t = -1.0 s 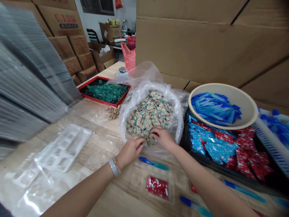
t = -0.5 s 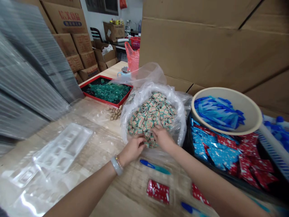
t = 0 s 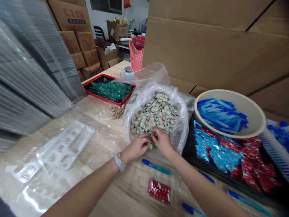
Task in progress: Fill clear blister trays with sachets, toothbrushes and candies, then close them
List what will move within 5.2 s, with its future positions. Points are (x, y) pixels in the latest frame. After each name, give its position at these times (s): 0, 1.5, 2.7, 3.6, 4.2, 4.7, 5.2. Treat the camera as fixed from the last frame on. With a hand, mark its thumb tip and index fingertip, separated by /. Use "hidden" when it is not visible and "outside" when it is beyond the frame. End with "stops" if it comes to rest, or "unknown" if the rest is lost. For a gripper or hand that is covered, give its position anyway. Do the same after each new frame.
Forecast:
small stack of tan-green sachets: (150, 145) (150, 147) (142, 186) (141, 184) (140, 182) stops
small stack of tan-green sachets: (153, 134) (152, 136) (161, 192) (154, 194) stops
left hand: (150, 147)/(153, 145) (150, 149)/(152, 146) (143, 193)/(147, 188) (138, 213)/(146, 188) (137, 198)/(143, 190) (138, 195)/(141, 189) (139, 193)/(143, 184)
right hand: (153, 136)/(150, 134) (153, 138)/(150, 135) (162, 196)/(159, 190) (157, 200)/(151, 195) stops

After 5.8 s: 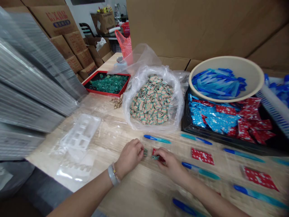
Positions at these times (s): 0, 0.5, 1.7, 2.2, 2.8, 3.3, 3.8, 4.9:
small stack of tan-green sachets: (155, 157) (156, 157) (203, 147) (203, 138) (159, 117) stops
left hand: (141, 152)/(143, 153) (144, 152)/(144, 154) (203, 149)/(202, 146) (202, 136)/(198, 135) (156, 120)/(158, 119) (158, 122)/(158, 119) (158, 121)/(160, 118) (157, 121)/(161, 119)
right hand: (158, 161)/(153, 159) (159, 161)/(154, 158) (202, 152)/(196, 146) (201, 141)/(195, 133) (162, 120)/(159, 119) stops

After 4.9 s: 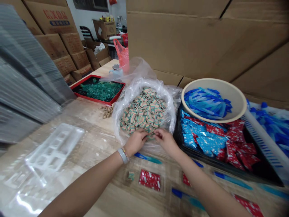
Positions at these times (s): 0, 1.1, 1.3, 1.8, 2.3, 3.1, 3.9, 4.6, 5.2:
small stack of tan-green sachets: (151, 135) (149, 130) (149, 130) (179, 161) (178, 173) (177, 174) (174, 172) stops
left hand: (148, 137)/(152, 136) (148, 133)/(150, 131) (150, 132)/(152, 130) (178, 161)/(177, 154) (178, 185)/(177, 181) (176, 171)/(175, 173) (164, 155)/(161, 158) (145, 136)/(147, 136) (147, 136)/(148, 134)
right hand: (154, 136)/(151, 135) (151, 134)/(149, 133) (153, 133)/(151, 131) (184, 167)/(180, 165) (184, 177)/(180, 173) (188, 179)/(182, 176) (184, 159)/(186, 169) (153, 139)/(152, 139) (154, 139)/(151, 140)

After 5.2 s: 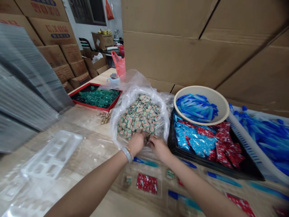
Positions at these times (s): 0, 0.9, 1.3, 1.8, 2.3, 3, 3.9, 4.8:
small stack of tan-green sachets: (148, 141) (146, 141) (147, 143) (147, 142) (148, 142) (149, 143) (150, 143) (157, 141)
left hand: (143, 141)/(145, 139) (143, 144)/(147, 133) (139, 143)/(141, 145) (144, 140)/(147, 142) (144, 142)/(148, 132) (145, 143)/(147, 143) (150, 146)/(152, 142) unknown
right hand: (151, 144)/(148, 145) (149, 144)/(145, 144) (150, 146)/(147, 148) (150, 144)/(146, 144) (151, 145)/(147, 143) (151, 146)/(150, 145) (152, 147)/(149, 143) (157, 142)/(156, 143)

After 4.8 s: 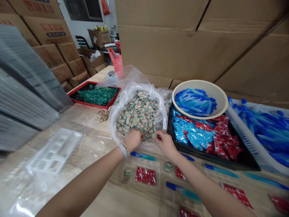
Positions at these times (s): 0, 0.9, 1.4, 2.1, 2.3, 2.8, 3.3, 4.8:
small stack of tan-green sachets: (155, 136) (152, 144) (151, 143) (147, 142) (151, 139) (158, 140) (170, 149) outside
small stack of tan-green sachets: hidden hidden hidden hidden hidden (146, 136) (145, 137) outside
right hand: (155, 137)/(153, 138) (154, 148)/(149, 147) (154, 147)/(149, 145) (150, 145)/(145, 143) (154, 142)/(149, 140) (159, 142)/(156, 140) (174, 154)/(170, 150) outside

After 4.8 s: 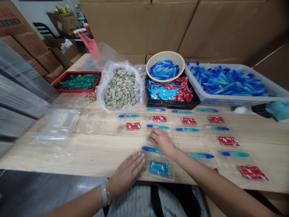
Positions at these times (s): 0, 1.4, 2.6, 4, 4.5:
left hand: (139, 173)/(146, 161) (137, 173)/(141, 166) (116, 110)/(115, 106) (115, 113)/(118, 113) (117, 106)/(118, 106)
right hand: (151, 138)/(150, 138) (144, 167)/(143, 168) (128, 110)/(128, 112) (132, 110)/(133, 112) (127, 101)/(128, 102)

